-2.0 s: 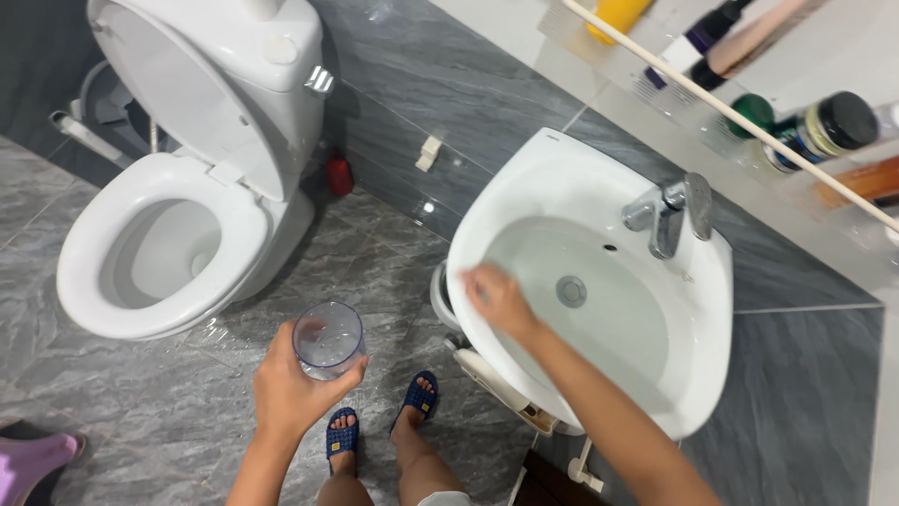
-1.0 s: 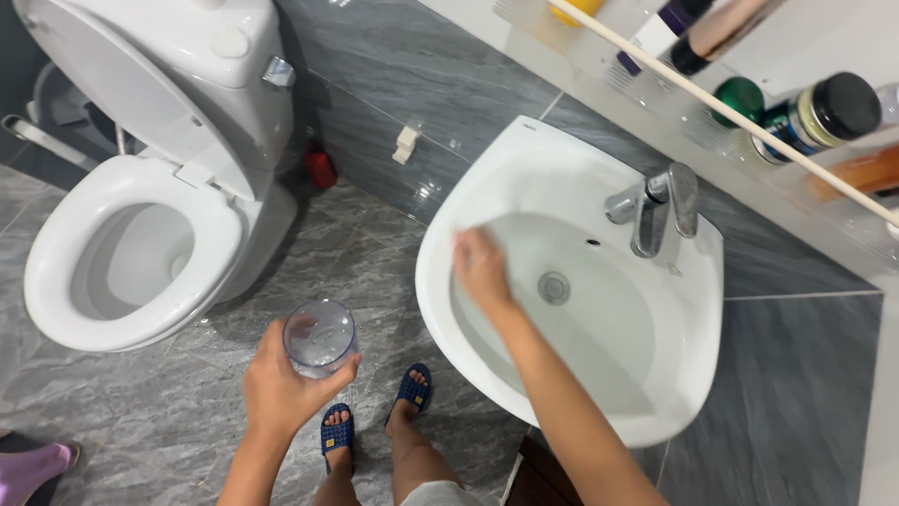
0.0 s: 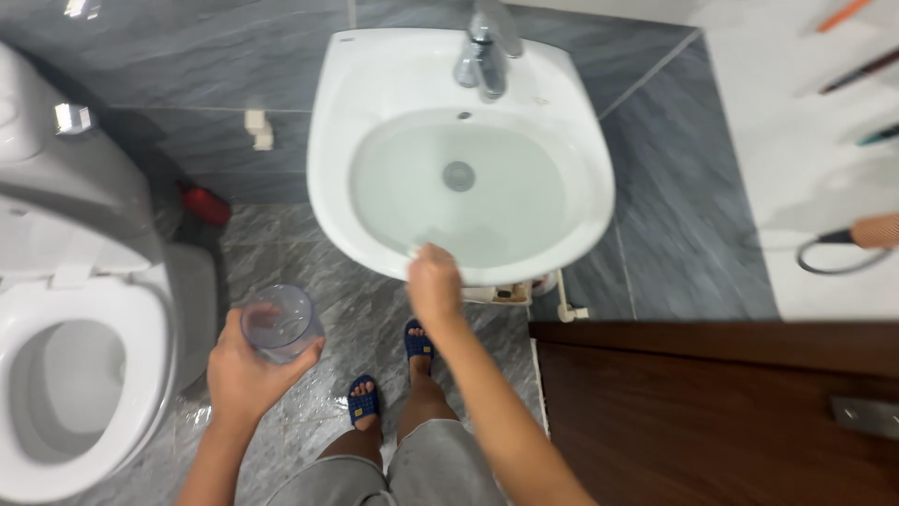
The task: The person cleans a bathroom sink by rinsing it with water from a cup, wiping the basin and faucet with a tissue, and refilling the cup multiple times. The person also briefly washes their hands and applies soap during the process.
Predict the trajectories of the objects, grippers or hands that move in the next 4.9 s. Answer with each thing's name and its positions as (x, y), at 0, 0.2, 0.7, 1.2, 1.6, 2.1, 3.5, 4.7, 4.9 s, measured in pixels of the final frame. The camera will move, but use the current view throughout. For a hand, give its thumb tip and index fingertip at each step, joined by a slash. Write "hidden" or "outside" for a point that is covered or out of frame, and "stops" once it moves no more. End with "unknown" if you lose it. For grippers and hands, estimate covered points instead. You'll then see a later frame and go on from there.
clear plastic cup: (281, 322) (308, 306) (402, 235) (442, 216) (459, 220) (464, 218) (443, 217) (388, 46) (388, 46)
small white tissue: hidden (519, 255) (575, 155) (563, 241) (580, 198) (585, 165) hidden hidden (415, 115)
left hand: (320, 341)/(269, 311) (341, 330)/(295, 296) (430, 259)/(383, 228) (468, 240)/(422, 216) (480, 243)/(438, 215) (487, 242)/(443, 216) (467, 233)/(418, 214) (409, 86)/(365, 32) (381, 103)/(329, 42)
right hand: (420, 260)/(424, 258) (522, 259)/(523, 255) (578, 159)/(578, 159) (578, 241)/(571, 235) (585, 208)/(581, 202) (588, 172)/(587, 168) (525, 101)/(520, 101) (449, 110)/(451, 103) (423, 119)/(423, 114)

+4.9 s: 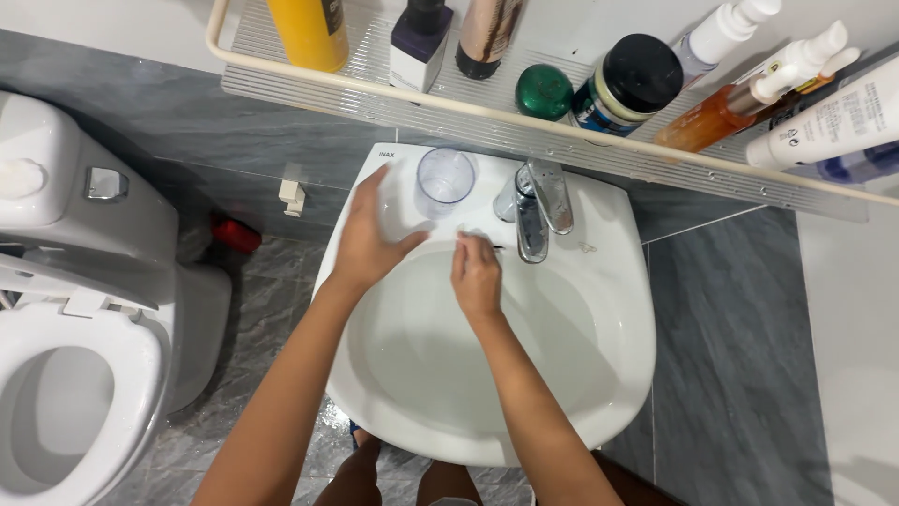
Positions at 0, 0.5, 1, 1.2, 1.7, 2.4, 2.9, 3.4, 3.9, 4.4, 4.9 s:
clear plastic cup: (444, 183) (444, 183) (444, 183) (444, 183) (444, 294) (491, 314) (599, 273) (576, 358) (522, 355) (599, 257) (560, 318)
small white tissue: (461, 236) (419, 240) (432, 412) (495, 426) (615, 377) (638, 387) (674, 402) (681, 387) (673, 374) (702, 394) (679, 387)
left hand: (425, 237)/(381, 170) (341, 290)/(323, 263) (377, 291)/(332, 248) (448, 232)/(391, 164) (444, 332)/(430, 270) (500, 344)/(470, 296) (627, 291)/(567, 242) (560, 394)/(562, 327) (528, 387)/(507, 334) (612, 233)/(558, 237) (575, 289)/(530, 298)
right hand: (469, 242)/(470, 236) (418, 250)/(420, 245) (434, 417)/(436, 416) (503, 424)/(502, 420) (611, 385)/(618, 378) (630, 392)/(636, 387) (678, 409)/(682, 401) (683, 392)/(687, 386) (670, 383)/(673, 377) (706, 397)/(711, 394) (681, 391)/(686, 386)

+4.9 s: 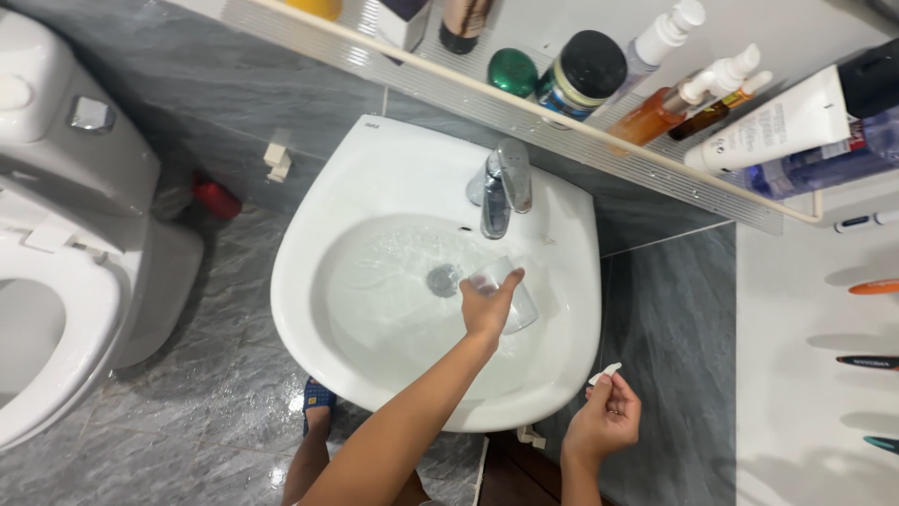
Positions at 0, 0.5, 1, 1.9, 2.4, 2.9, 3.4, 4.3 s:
clear plastic cup: (506, 297) (462, 296) (420, 223) (367, 269) (457, 292) (547, 346) (345, 331) (417, 298)
small white tissue: (605, 374) (598, 372) (579, 365) (589, 387) (608, 411) (615, 422) (585, 439) outside
left hand: (522, 271)/(483, 279) (475, 273)/(436, 282) (421, 197)/(411, 215) (387, 301)/(392, 256) (454, 321)/(455, 272) (512, 366)/(555, 328) (341, 327)/(398, 317) (416, 326)/(435, 277)
right hand: (607, 377)/(612, 374) (599, 375)/(604, 372) (577, 368)/(583, 364) (591, 390)/(597, 385) (611, 416)/(616, 412) (618, 426)/(622, 423) (589, 447)/(593, 441) outside

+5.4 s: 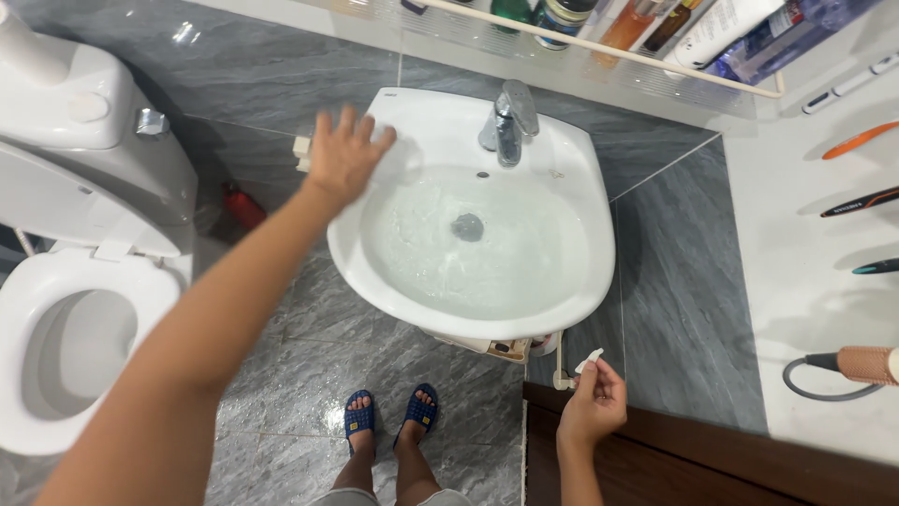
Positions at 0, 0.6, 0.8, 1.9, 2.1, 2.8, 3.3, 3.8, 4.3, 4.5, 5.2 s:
clear plastic cup: (368, 149) (441, 250) (468, 267) (460, 244) (424, 248) (434, 97) (438, 108) stops
small white tissue: (589, 360) (604, 385) (602, 369) (579, 349) (565, 334) (547, 292) (538, 288) stops
left hand: (363, 172)/(392, 132) (444, 280)/(449, 234) (475, 293)/(472, 248) (489, 223)/(463, 228) (447, 261)/(415, 230) (453, 127)/(422, 76) (452, 193)/(448, 175) (452, 267)/(455, 254) (451, 263)/(460, 247) (452, 259)/(461, 239) (404, 248)/(400, 247)
right hand: (592, 363)/(596, 360) (608, 389)/(612, 384) (606, 374)/(609, 369) (583, 353)/(585, 348) (569, 340)/(571, 336) (547, 297)/(550, 294) (536, 293)/(541, 290) stops

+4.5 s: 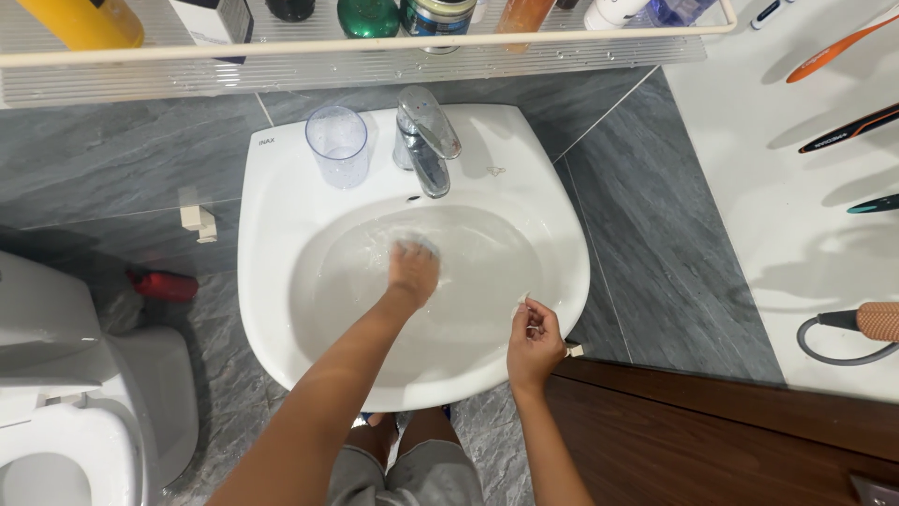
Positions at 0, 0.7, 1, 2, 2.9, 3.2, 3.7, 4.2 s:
clear plastic cup: (339, 146) (339, 146) (339, 146) (353, 137) (447, 267) (498, 195) (441, 246) (391, 279)
small white tissue: (524, 301) (524, 301) (527, 300) (526, 299) (527, 300) (531, 299) (529, 302) (562, 209)
left hand: (424, 285)/(427, 259) (368, 290)/(363, 289) (429, 228)/(440, 232) (382, 160)/(327, 112) (468, 290)/(430, 248) (505, 172)/(493, 181) (473, 262)/(417, 232) (417, 305)/(379, 264)
right hand: (523, 308)/(528, 301) (522, 307)/(525, 302) (526, 305)/(529, 298) (522, 307)/(526, 300) (526, 307)/(530, 300) (529, 307)/(531, 300) (528, 308)/(531, 302) (558, 219)/(561, 213)

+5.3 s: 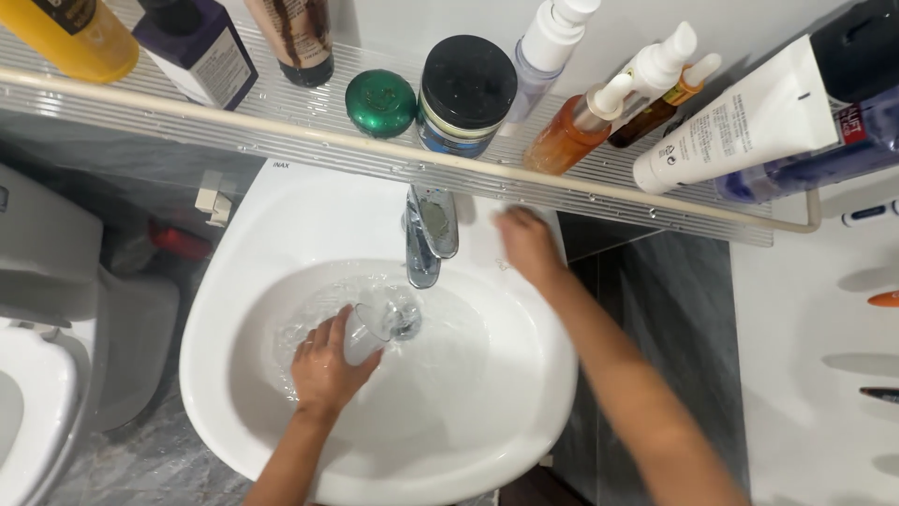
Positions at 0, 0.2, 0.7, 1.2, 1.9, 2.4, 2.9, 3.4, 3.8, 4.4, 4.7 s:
clear plastic cup: (365, 330) (367, 331) (361, 329) (304, 346) (311, 306) (325, 280) (290, 376) (285, 311) (312, 215) stops
small white tissue: hidden hidden (495, 268) (494, 305) (493, 366) (518, 394) (538, 387) (523, 384) (519, 382) (350, 361) (271, 351)
left hand: (377, 353)/(348, 307) (376, 355)/(346, 308) (379, 350)/(346, 307) (348, 356)/(297, 320) (361, 296)/(316, 260) (346, 243)/(362, 256) (338, 388)/(293, 323) (332, 317)/(285, 250) (353, 236)/(307, 169) (208, 368)/(175, 351) (162, 415)/(167, 399)
right hand: (502, 223)/(497, 221) (479, 215)/(476, 210) (494, 263)/(499, 260) (438, 262)/(443, 267) (487, 371)/(493, 366) (514, 400)/(519, 396) (533, 392)/(537, 389) (522, 392)/(527, 386) (520, 389)/(526, 384) (415, 434)/(414, 426) (270, 358)/(275, 356)

